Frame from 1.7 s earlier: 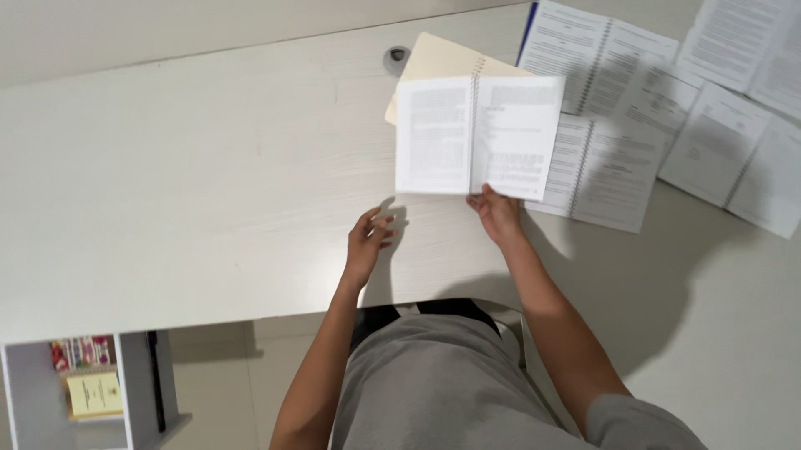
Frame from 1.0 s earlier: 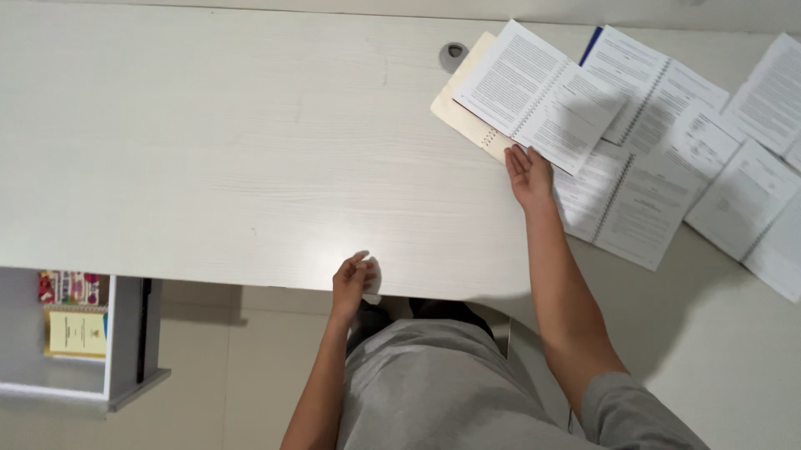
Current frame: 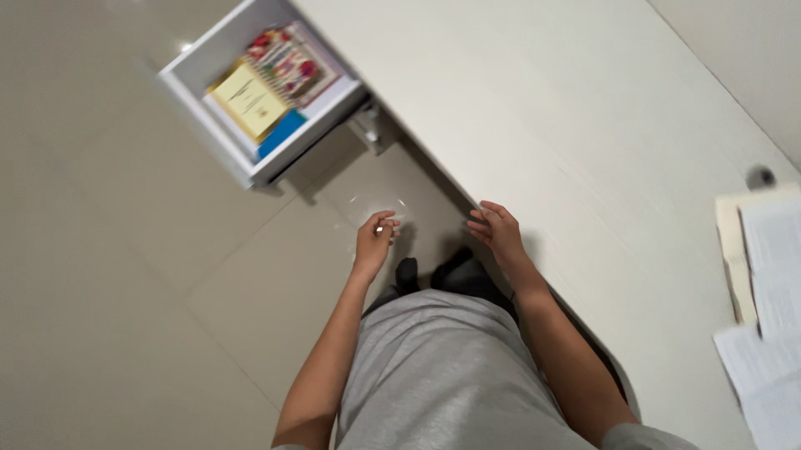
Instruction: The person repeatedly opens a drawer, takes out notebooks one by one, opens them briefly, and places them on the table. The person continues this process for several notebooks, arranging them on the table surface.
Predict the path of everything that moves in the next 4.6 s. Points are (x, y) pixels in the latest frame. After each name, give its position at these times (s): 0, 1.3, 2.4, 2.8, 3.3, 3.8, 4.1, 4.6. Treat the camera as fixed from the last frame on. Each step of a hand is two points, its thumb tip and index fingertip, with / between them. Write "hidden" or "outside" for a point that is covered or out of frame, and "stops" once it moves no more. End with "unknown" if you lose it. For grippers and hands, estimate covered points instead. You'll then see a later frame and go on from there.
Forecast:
yellow spiral notebook: (249, 100) (249, 100) (167, 88) (150, 81) (90, 79) (150, 134) (203, 148) (357, 209)
left hand: (388, 222)/(393, 213) (219, 167)/(219, 162) (222, 128)/(212, 141) (208, 128)/(206, 127) (162, 153)/(155, 137) (126, 172)/(133, 160) (187, 144)/(192, 125) (361, 227)/(374, 203)
right hand: (488, 212)/(481, 205) (251, 146)/(254, 144) (273, 125)/(271, 122) (265, 120)/(263, 120) (212, 70)/(222, 77) (269, 136)/(277, 146) (301, 186)/(304, 186) (359, 253)/(375, 232)

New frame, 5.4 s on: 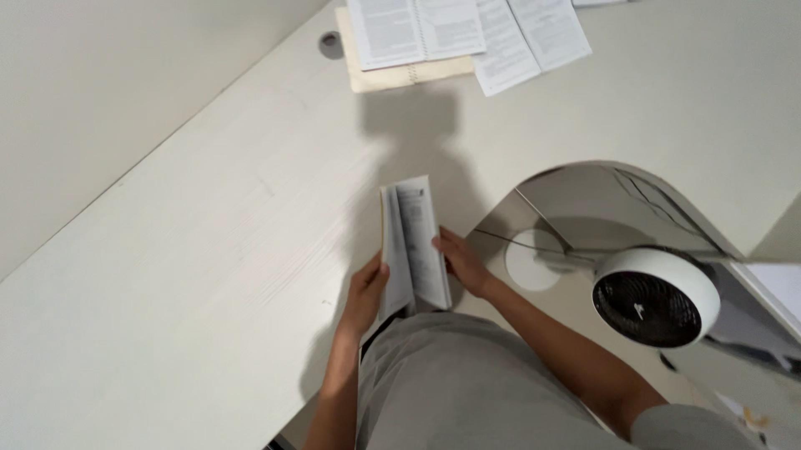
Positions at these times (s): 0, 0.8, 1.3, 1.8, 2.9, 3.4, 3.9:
yellow spiral notebook: (412, 246) (574, 95) (655, 73) (675, 81) (720, 43) (766, 26) (766, 26)
left hand: (386, 263)/(389, 244) (509, 108)/(499, 100) (586, 77)/(567, 84) (606, 85)/(578, 93) (572, 97)/(569, 90) (530, 147)/(522, 139) (457, 259)/(450, 251)
right hand: (434, 237)/(422, 226) (585, 143)/(579, 139) (657, 106)/(653, 101) (694, 109)/(698, 104) (657, 89)/(667, 71) (609, 115)/(620, 91) (522, 203)/(516, 176)

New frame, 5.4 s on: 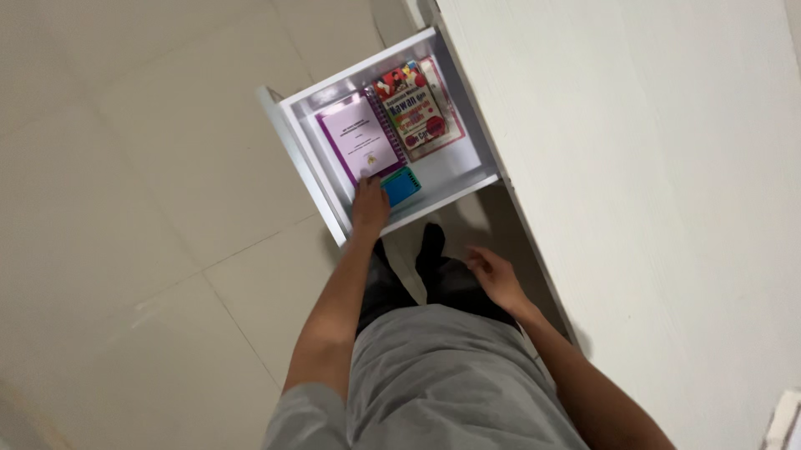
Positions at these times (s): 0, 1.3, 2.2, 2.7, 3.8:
purple spiral notebook: (360, 138) (393, 203) (532, 347) (583, 315) (682, 298)
left hand: (382, 190)/(376, 180) (369, 223)/(364, 216) (562, 360)/(615, 354) (558, 300)/(556, 292) (645, 249)/(628, 232)
right hand: (475, 265)/(470, 248) (481, 237)/(474, 221) (566, 346)/(524, 316) (623, 337)/(589, 318) (684, 313)/(682, 293)

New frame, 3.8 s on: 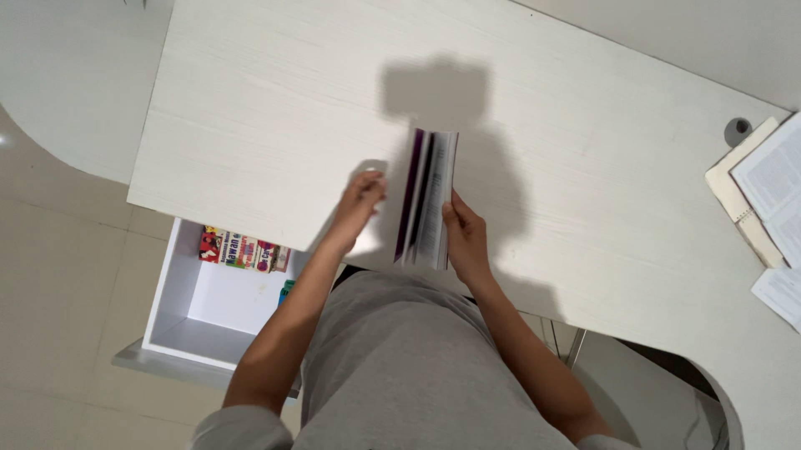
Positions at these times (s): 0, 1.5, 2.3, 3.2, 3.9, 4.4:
purple spiral notebook: (427, 198) (383, 77) (383, 77) hidden hidden hidden
colorful red and cream paperback: (243, 251) (243, 251) (243, 251) (224, 221) (264, 278) (294, 348)
left hand: (384, 183)/(380, 175) (346, 171)/(322, 153) (342, 272)/(325, 255) (239, 234)/(254, 246) (255, 303)/(257, 301) (277, 367)/(274, 342)
right hand: (446, 204)/(444, 186) (490, 131)/(490, 114) (417, 231)/(411, 218) (445, 383)/(444, 372) (401, 343)/(399, 335) (313, 348)/(303, 336)

